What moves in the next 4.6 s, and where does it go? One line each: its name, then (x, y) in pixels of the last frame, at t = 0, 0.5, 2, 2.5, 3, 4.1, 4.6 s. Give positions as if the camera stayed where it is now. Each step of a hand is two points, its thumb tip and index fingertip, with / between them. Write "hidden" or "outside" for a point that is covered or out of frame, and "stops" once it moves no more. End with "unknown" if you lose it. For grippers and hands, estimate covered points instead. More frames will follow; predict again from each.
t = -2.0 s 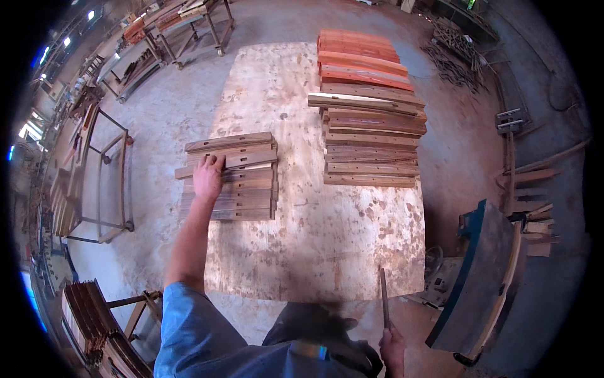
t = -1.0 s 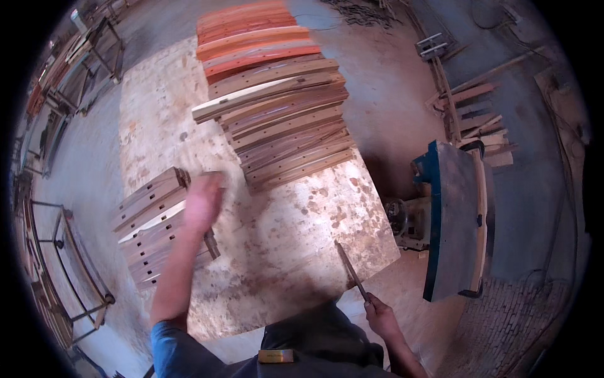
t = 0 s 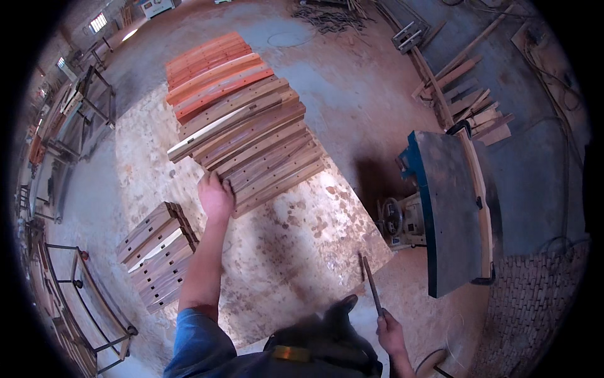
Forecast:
thin wooden push stick: (372, 286) (368, 287) (388, 288) (445, 305) (457, 300) (468, 311) (469, 309)
brown slotted wooden slat: (260, 151) (255, 149) (339, 235) (444, 259) (468, 246) (485, 258) (485, 260)
left hand: (226, 181)/(215, 171) (222, 170)/(209, 176) (311, 248)/(326, 251) (425, 271)/(422, 261) (453, 251)/(452, 249) (469, 268)/(468, 260) (469, 271)/(467, 263)
right hand: (379, 318)/(382, 311) (376, 317)/(379, 310) (399, 317)/(398, 309) (444, 332)/(445, 322) (455, 326)/(454, 319) (467, 333)/(466, 325) (469, 332)/(467, 326)

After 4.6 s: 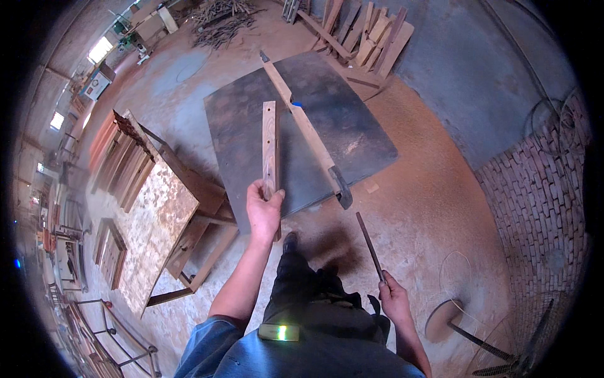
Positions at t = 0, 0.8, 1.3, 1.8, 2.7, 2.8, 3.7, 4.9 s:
thin wooden push stick: (371, 249) (364, 253) (354, 249) (344, 233) (313, 166) (312, 164) (282, 159) (228, 215)
brown slotted wooden slat: (271, 168) (304, 172) (313, 162) (308, 155) (284, 112) (283, 110) (266, 87) (121, 260)
left hand: (280, 191)/(267, 183) (305, 177)/(305, 169) (315, 166)/(306, 166) (311, 160)/(302, 159) (284, 115)/(280, 117) (283, 113)/(280, 115) (275, 96)/(275, 98) (127, 264)/(123, 262)
right hand: (381, 284)/(384, 274) (373, 294)/(376, 284) (364, 287)/(368, 275) (354, 269)/(359, 257) (321, 198)/(327, 192) (319, 194)/(325, 189) (292, 186)/(299, 183) (240, 243)/(247, 246)

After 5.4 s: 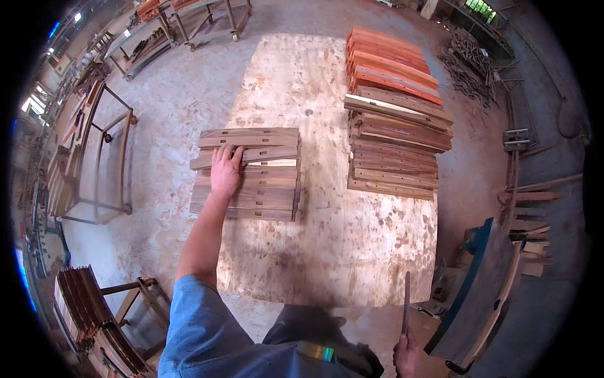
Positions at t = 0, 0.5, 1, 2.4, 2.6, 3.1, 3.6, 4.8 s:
thin wooden push stick: (407, 304) (399, 300) (395, 309) outside outside outside outside (471, 334)
brown slotted wooden slat: (394, 180) (394, 180) (395, 181) (466, 338) (460, 342) (464, 333) (468, 333) (493, 282)
left hand: (241, 163)/(241, 147) (240, 158)/(241, 142) (368, 183)/(374, 174) (453, 338)/(450, 349) (453, 345)/(451, 345) (457, 342)/(457, 332) (464, 338)/(468, 325) (492, 283)/(490, 277)
right hand: (402, 335)/(404, 327) (396, 331)/(399, 324) (388, 341)/(392, 336) outside outside outside outside (461, 353)/(458, 349)

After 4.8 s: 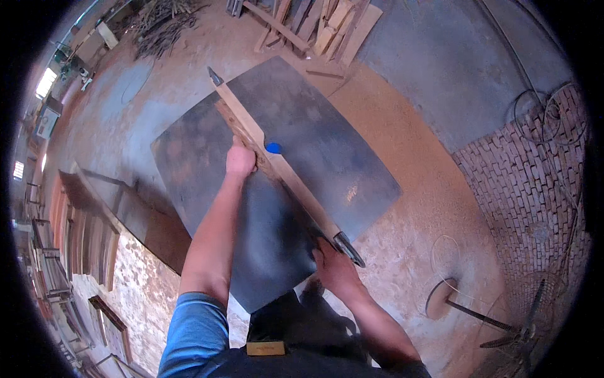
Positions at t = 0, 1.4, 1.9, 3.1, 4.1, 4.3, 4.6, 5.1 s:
thin wooden push stick: (300, 215) (311, 257) (239, 280) (190, 294) (227, 306) (241, 305) (294, 298) (369, 296)
brown slotted wooden slat: (247, 141) (153, 304) (123, 338) (101, 326) (101, 326) hidden hidden hidden
brown slotted wooden slat: hidden hidden (109, 261) (109, 261) (111, 256) (124, 271) (153, 293) (239, 276)
left hand: (250, 142)/(243, 142) (165, 299)/(163, 288) (132, 338)/(129, 334) (109, 311)/(101, 305) (120, 267)/(115, 266) (133, 279)/(134, 278) (154, 296)/(163, 290) (226, 275)/(244, 274)
right hand: (317, 252)/(321, 242) (330, 286)/(332, 286) (262, 311)/(266, 302) (201, 323)/(209, 312) (238, 339)/(247, 328) (257, 339)/(264, 326) (319, 332)/(321, 318) (380, 328)/(382, 314)

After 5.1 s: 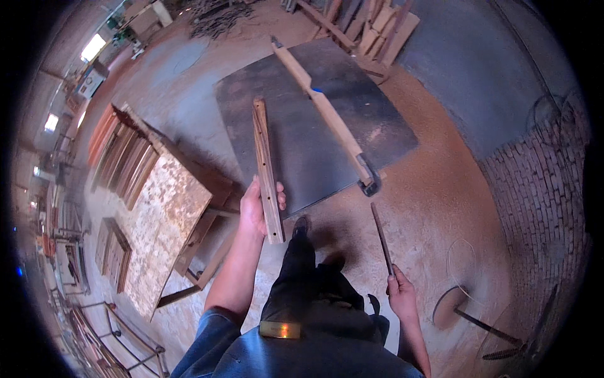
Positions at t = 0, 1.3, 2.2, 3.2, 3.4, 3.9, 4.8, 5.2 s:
thin wooden push stick: (382, 240) (374, 232) (350, 182) (310, 109) (296, 115) (324, 182) (255, 190) (221, 189)
brown slotted wooden slat: (267, 171) (331, 153) (311, 117) (286, 74) (276, 75) (202, 139) (130, 252) (116, 259)
left hand: (255, 176)/(271, 179) (332, 153)/(322, 155) (309, 116)/(305, 120) (285, 74)/(278, 76) (282, 79)/(278, 83) (203, 152)/(208, 146) (131, 260)/(126, 255) (115, 266)/(111, 259)
right hand: (390, 277)/(392, 266) (385, 268)/(388, 258) (363, 213)/(366, 208) (314, 130)/(319, 129) (307, 135)/(312, 135) (340, 213)/(341, 206) (266, 214)/(273, 208) (226, 210)/(235, 208)

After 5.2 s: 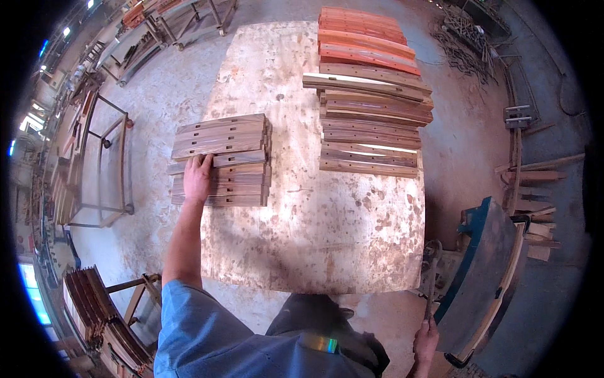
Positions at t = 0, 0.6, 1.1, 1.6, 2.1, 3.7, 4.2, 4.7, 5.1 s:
thin wooden push stick: (430, 295) (418, 294) (406, 321) (412, 326) (430, 359) (431, 375) (445, 359) (463, 340) (472, 326)
dark brown slotted wooden slat: (370, 139) (370, 139) (373, 143) (385, 166) (440, 289) (462, 316) (472, 299) (484, 277) (489, 260)
left hand: (208, 168)/(211, 154) (277, 160)/(281, 142) (347, 147)/(351, 135) (367, 181)/(359, 173) (431, 299)/(434, 305) (465, 324)/(464, 315) (477, 307)/(474, 301) (489, 285)/(484, 281) (496, 265)/(491, 261)
right hand: (425, 322)/(423, 319) (411, 323)/(413, 317) (395, 346)/(396, 343) (401, 351)/(404, 345) outside/(417, 376) outside outside/(432, 375) (450, 362)/(449, 357) (463, 345)/(461, 341)

